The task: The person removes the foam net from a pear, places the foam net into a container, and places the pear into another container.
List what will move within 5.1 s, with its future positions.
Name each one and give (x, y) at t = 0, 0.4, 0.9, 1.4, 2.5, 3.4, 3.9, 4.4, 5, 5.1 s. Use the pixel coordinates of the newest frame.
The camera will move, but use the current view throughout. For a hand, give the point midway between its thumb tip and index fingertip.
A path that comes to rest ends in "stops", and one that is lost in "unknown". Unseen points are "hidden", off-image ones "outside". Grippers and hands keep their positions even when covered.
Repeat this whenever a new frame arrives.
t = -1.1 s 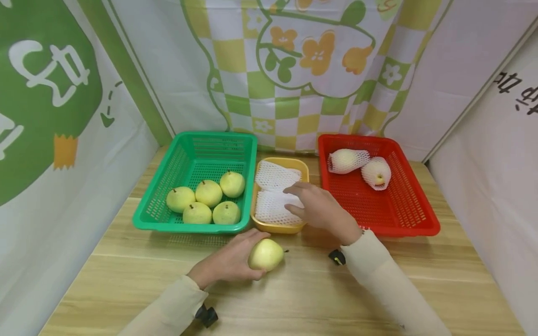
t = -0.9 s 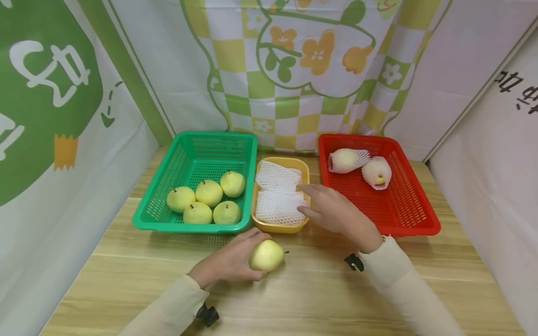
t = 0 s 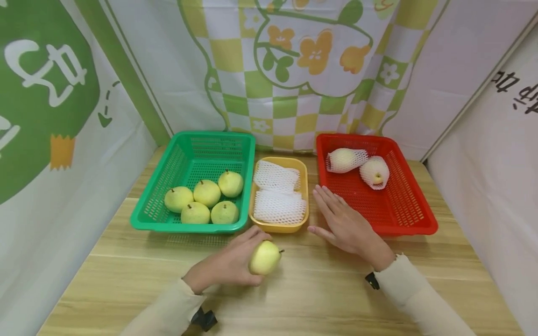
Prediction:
yellow-green pear: (264, 258) (237, 220) (196, 166) (186, 165) (188, 178) stops
left hand: (261, 256) (239, 221) (194, 165) (185, 163) (186, 170) (239, 191) (251, 212) unknown

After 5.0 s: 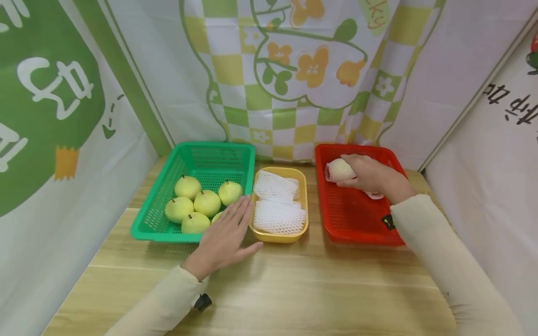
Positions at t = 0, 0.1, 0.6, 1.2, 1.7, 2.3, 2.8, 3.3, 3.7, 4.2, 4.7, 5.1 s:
yellow-green pear: (341, 170) (341, 170) (340, 170) (340, 172) (339, 172) (342, 160) (341, 171) (308, 233) (292, 264) stops
white foam net: (341, 171) (340, 171) (337, 171) (336, 172) (334, 172) (337, 160) (338, 171) (305, 234) (290, 264) stops
right hand: (330, 170) (330, 167) (329, 166) (331, 174) (326, 174) (334, 164) (333, 176) (303, 232) (287, 263) stops

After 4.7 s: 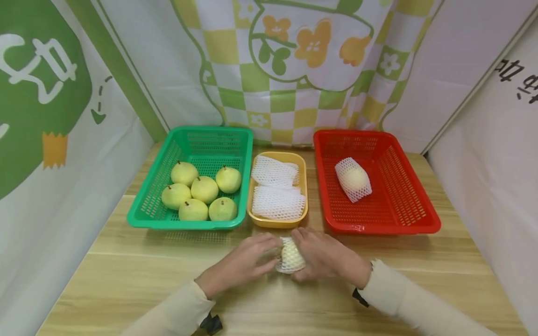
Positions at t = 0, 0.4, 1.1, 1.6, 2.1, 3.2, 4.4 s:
yellow-green pear: (293, 254) (292, 254) (287, 255) (278, 255) (264, 255) (258, 255) (260, 258)
white foam net: (291, 256) (292, 255) (290, 255) (292, 255) (295, 254) (313, 251) (265, 172)
left hand: (276, 251) (284, 249) (280, 251) (275, 254) (258, 253) (253, 254) (253, 256)
right hand: (286, 257) (286, 253) (282, 253) (284, 257) (295, 255) (309, 249) (266, 176)

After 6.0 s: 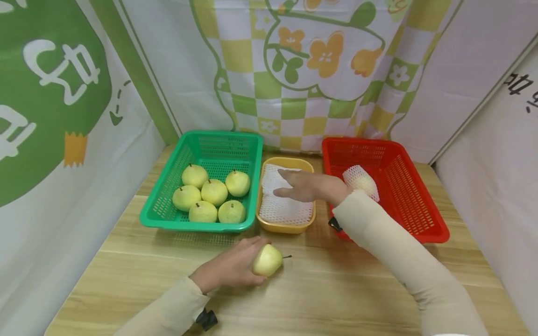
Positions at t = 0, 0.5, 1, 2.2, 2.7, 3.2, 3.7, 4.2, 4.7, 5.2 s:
yellow-green pear: (267, 260) (267, 260) (267, 260) (220, 149) (215, 150) (220, 164) (222, 171) stops
left hand: (261, 257) (262, 257) (262, 259) (219, 152) (214, 151) (219, 163) (219, 169) (217, 165) (225, 157) (259, 200)
right hand: (269, 181) (303, 196) (307, 213) (307, 213) unknown

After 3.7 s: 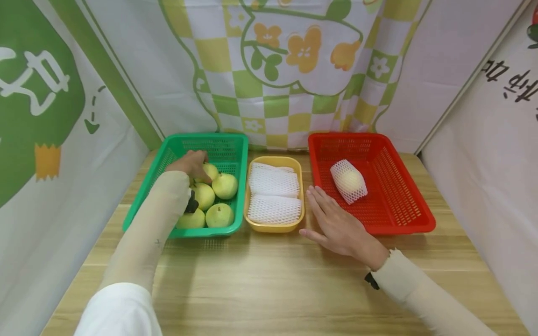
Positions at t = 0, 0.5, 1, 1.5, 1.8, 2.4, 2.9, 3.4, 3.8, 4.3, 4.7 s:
yellow-green pear: (350, 181) (350, 181) (350, 181) (350, 181) (350, 181) (350, 181) (349, 182) (346, 181) (343, 175) (329, 168) (310, 224)
white foam net: (349, 182) (349, 182) (349, 182) (349, 182) (349, 182) (349, 182) (349, 184) (344, 182) (340, 176) (327, 168) (305, 224)
left hand: (204, 172) (201, 168) (208, 160) (244, 202) (248, 212) stops

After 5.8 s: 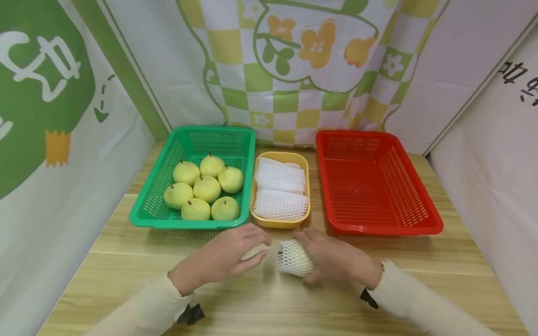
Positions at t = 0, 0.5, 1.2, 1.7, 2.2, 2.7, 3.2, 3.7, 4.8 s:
yellow-green pear: (299, 258) (302, 259) (303, 258) (299, 259) (293, 260) (276, 258) (272, 257) stops
white foam net: (296, 258) (298, 259) (301, 258) (299, 260) (299, 261) (305, 264) (320, 243) (303, 179) (274, 156)
left hand: (263, 245) (275, 253) (287, 253) (282, 255) (287, 256) (274, 255) (269, 254) stops
right hand: (290, 253) (294, 254) (292, 254) (291, 256) (292, 262) (302, 260) (317, 234) (304, 175) (281, 150)

